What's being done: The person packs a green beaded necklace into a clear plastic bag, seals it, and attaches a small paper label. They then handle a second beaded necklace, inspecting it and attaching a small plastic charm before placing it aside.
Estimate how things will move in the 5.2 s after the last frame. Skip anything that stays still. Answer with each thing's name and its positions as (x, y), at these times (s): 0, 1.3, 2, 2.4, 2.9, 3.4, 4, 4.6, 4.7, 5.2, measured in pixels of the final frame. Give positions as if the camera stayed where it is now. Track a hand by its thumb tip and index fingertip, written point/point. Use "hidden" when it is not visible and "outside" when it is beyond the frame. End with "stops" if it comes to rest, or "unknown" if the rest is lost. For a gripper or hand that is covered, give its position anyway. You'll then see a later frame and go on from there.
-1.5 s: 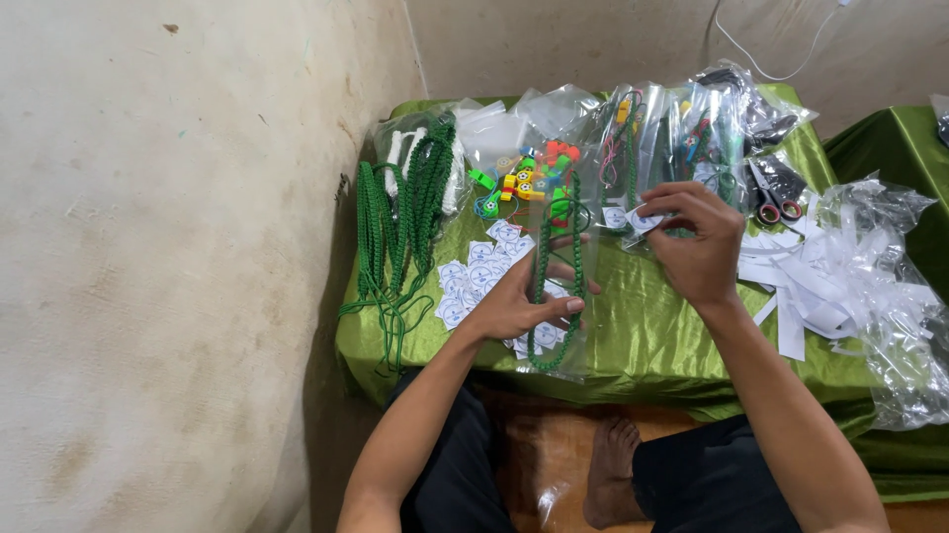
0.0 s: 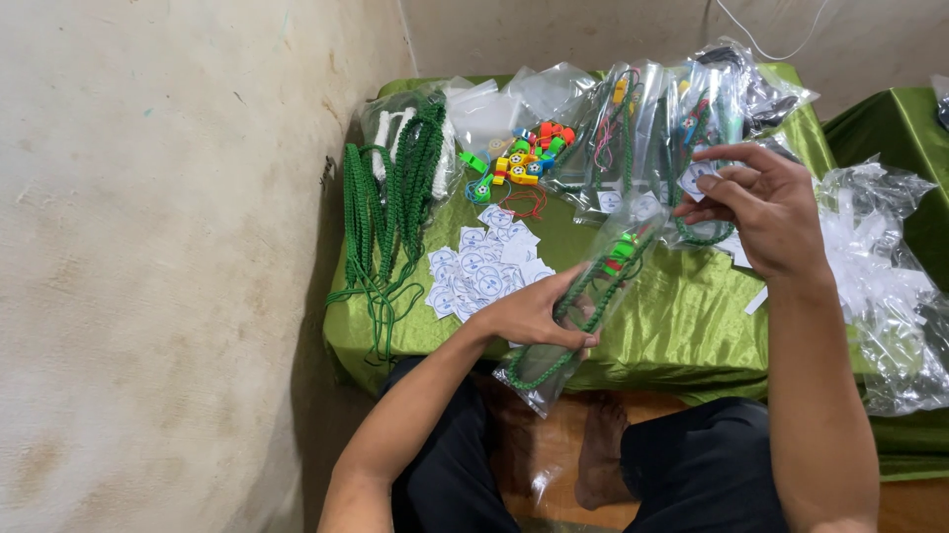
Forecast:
clear plastic bag with green necklace and whistle: (584, 301) (580, 306) (583, 286) (650, 210) (663, 167) (667, 166) (653, 167) stops
small white paper label: (697, 179) (628, 259) (613, 248) (674, 197) (674, 187) (667, 173) (659, 157) stops
green braided necklace: hidden hidden hidden hidden hidden hidden hidden hidden (389, 176) (383, 128)
left hand: (586, 346)/(617, 276) (591, 345)/(611, 279) (599, 330)/(598, 254) (601, 329)/(614, 269) (596, 302)/(588, 242) (570, 288)/(570, 263) (475, 229)/(466, 211) (420, 197)/(414, 192) (414, 189)/(412, 183) (387, 197)/(380, 172)
right hand: (703, 184)/(702, 154) (642, 260)/(628, 242) (640, 230)/(633, 175) (725, 161)/(731, 146) (660, 171)/(666, 139) (672, 139)/(707, 100) (562, 192)/(567, 173) (554, 251)/(556, 236) (563, 256)/(564, 239) (530, 263)/(537, 214)

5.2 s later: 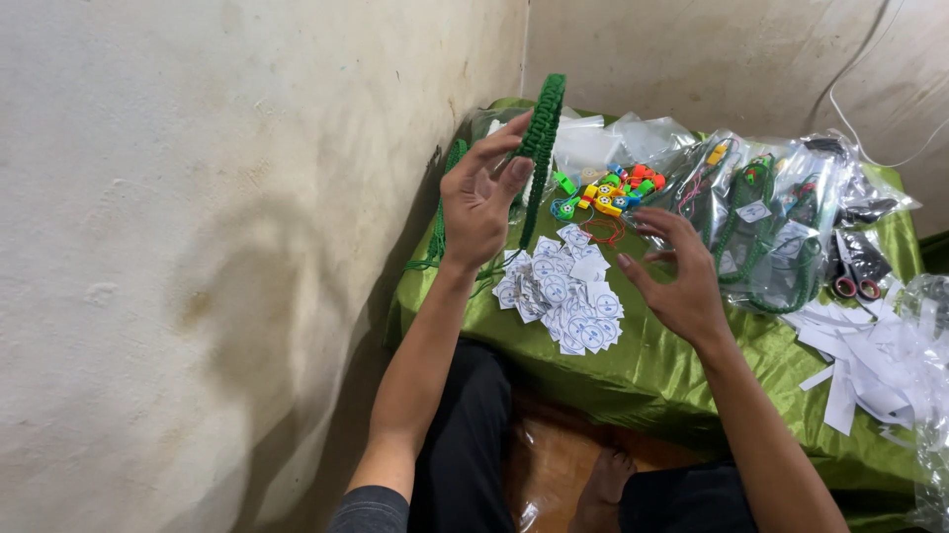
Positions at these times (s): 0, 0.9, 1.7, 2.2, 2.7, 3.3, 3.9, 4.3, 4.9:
green braided necklace: (549, 104) outside (707, 210) (646, 293) (630, 248) (623, 225) (641, 236) (638, 242) (629, 231)
left hand: (532, 158)/(533, 137) (531, 206)/(553, 160) (568, 202)/(567, 181) (581, 208)/(578, 207) (580, 203)/(585, 199) (549, 189)/(549, 186) (587, 205)/(592, 200) (546, 191)/(589, 208) (562, 195)/(580, 182)
right hand: (616, 255)/(633, 216) (795, 202)/(783, 188) (907, 257)/(897, 249) (771, 315)/(763, 310) (612, 240)/(600, 228) (636, 235)/(625, 219) (649, 246)/(638, 224) (667, 262)/(656, 239) (680, 267)/(676, 244)

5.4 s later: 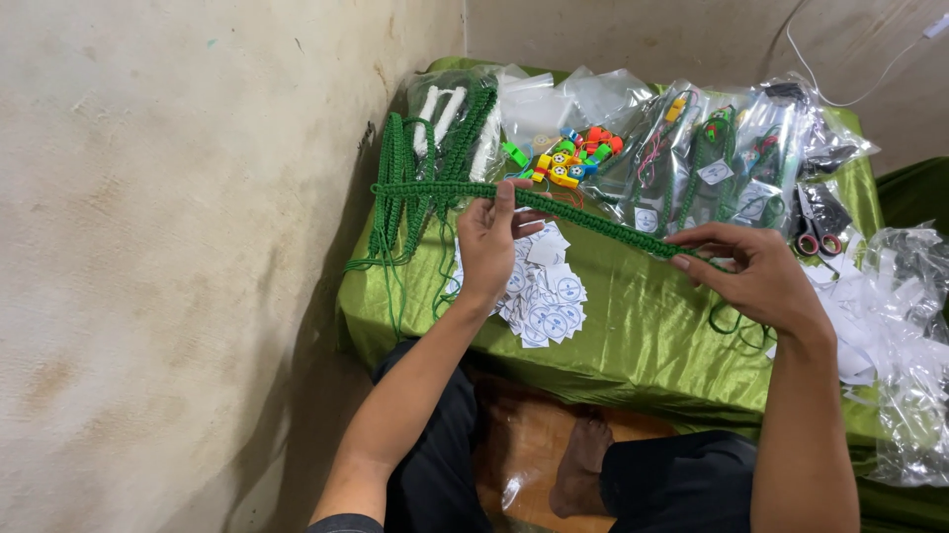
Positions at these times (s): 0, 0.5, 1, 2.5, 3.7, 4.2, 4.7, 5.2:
green braided necklace: (556, 209) (558, 212) (548, 206) (567, 196) (564, 212) (611, 204) (607, 255) (641, 241)
left hand: (507, 188)/(533, 188) (479, 178)/(512, 182) (450, 170)/(482, 172) (459, 163)/(481, 156) (483, 175)/(518, 174) (508, 192)/(504, 147) (550, 211)/(566, 190) (501, 191)/(528, 180)
right hand: (680, 271)/(673, 243) (702, 280)/(693, 251) (724, 279)/(717, 251) (833, 266)/(839, 246) (627, 254)/(619, 228) (703, 254)/(703, 211) (625, 276)/(620, 251) (675, 260)/(672, 237)

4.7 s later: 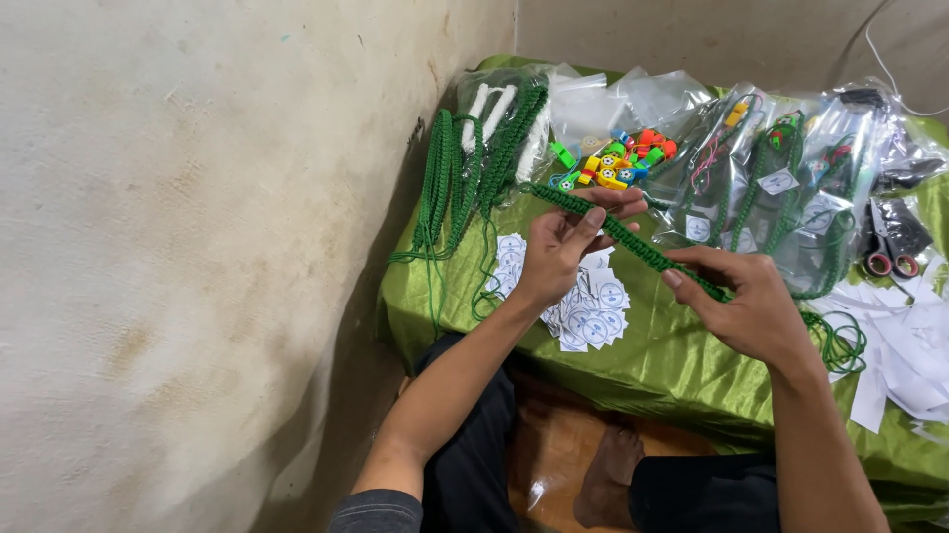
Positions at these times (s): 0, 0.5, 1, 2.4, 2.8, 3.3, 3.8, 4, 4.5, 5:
green braided necklace: (655, 259) (693, 247) (696, 250) (644, 228) (657, 242) (623, 219) (627, 220) (615, 215) (619, 217) (601, 199)
left hand: (600, 211)/(618, 191) (552, 189)/(579, 179) (583, 207)/(595, 189) (602, 209)/(604, 204) (643, 242)/(642, 221) (594, 204)/(606, 203) (607, 209)/(601, 191) (603, 206)/(591, 195) (605, 207)/(598, 190) (572, 184)/(563, 161)
right hand: (673, 282)/(668, 256) (726, 269)/(724, 245) (727, 270)/(724, 249) (702, 274)/(698, 250) (688, 276)/(683, 254) (712, 284)/(705, 256) (706, 279)/(701, 256) (707, 277)/(703, 253) (704, 279)/(702, 258) (727, 293)/(717, 268)

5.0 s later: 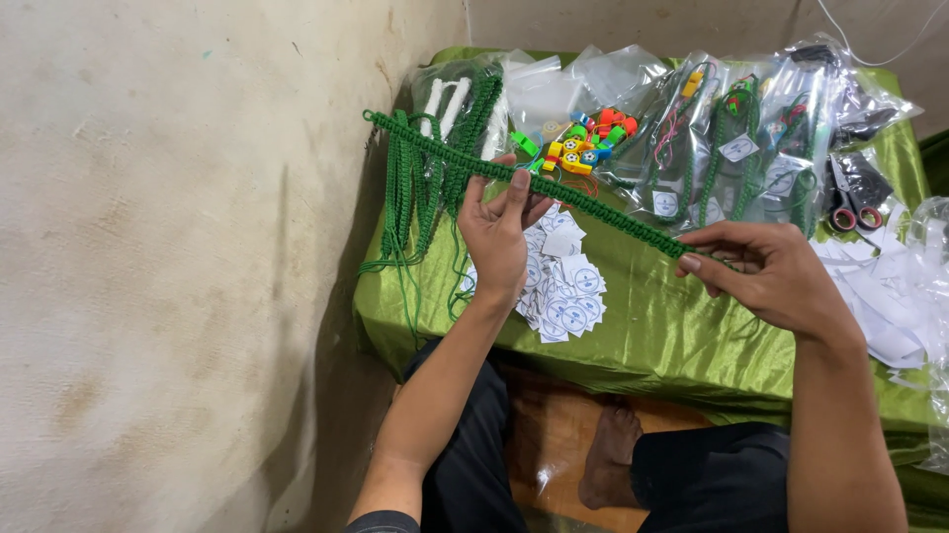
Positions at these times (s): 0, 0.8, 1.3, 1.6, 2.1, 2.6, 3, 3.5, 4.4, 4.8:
green braided necklace: (556, 191) (532, 186) (541, 189) (558, 193) (621, 235) (652, 230) (643, 225) (641, 230) (657, 227) (659, 228)
left hand: (523, 180)/(513, 156) (482, 171)/(471, 154) (468, 170)/(457, 149) (465, 170)/(459, 156) (594, 220)/(611, 207) (538, 195)/(534, 163) (521, 187)/(514, 150) (499, 179)/(511, 163) (490, 188)/(524, 173) (502, 187)/(514, 176)
right hand: (691, 271)/(680, 247) (712, 275)/(697, 245) (742, 278)/(738, 242) (760, 271)/(754, 237) (649, 284)/(639, 248) (685, 263)/(670, 221) (655, 249)/(651, 211) (676, 235)/(649, 221) (670, 233)/(661, 210) (672, 241)/(671, 220)

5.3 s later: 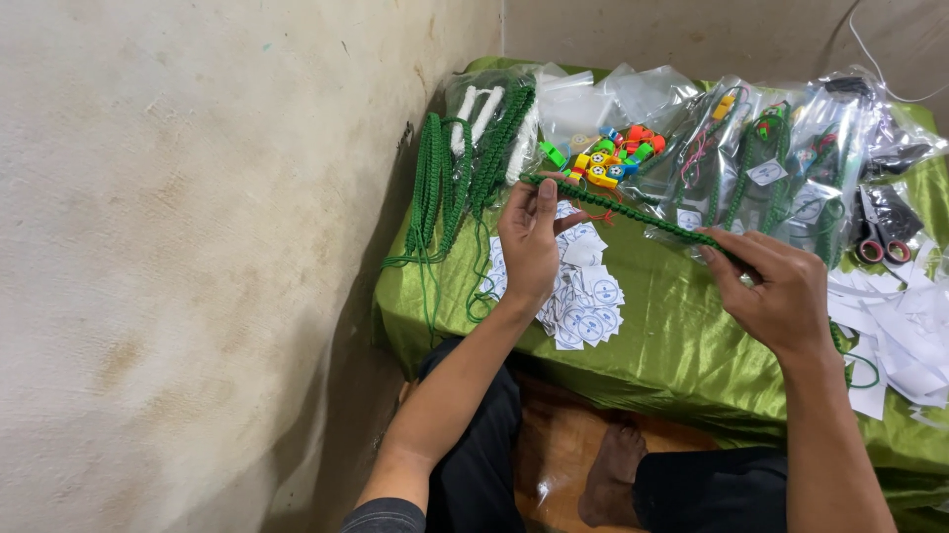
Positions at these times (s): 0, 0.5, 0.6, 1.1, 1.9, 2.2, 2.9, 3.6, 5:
green braided necklace: (697, 238) (680, 238) (679, 237) (636, 225) (637, 241) (638, 242) (644, 247) (646, 248) (636, 242)
left hand: (550, 187)/(561, 179) (602, 212)/(585, 171) (595, 208)/(583, 170) (555, 188)/(523, 147) (625, 220)/(571, 167) (618, 215)/(583, 165) (629, 223)/(598, 195) (640, 232)/(606, 198) (621, 215)/(583, 199)
right hand: (710, 253)/(707, 228) (693, 252)/(688, 223) (692, 255)/(687, 225) (691, 266)/(684, 236) (657, 260)/(653, 239) (658, 262)/(657, 240) (664, 264)/(654, 254) (666, 265)/(653, 259) (650, 263)/(649, 238)

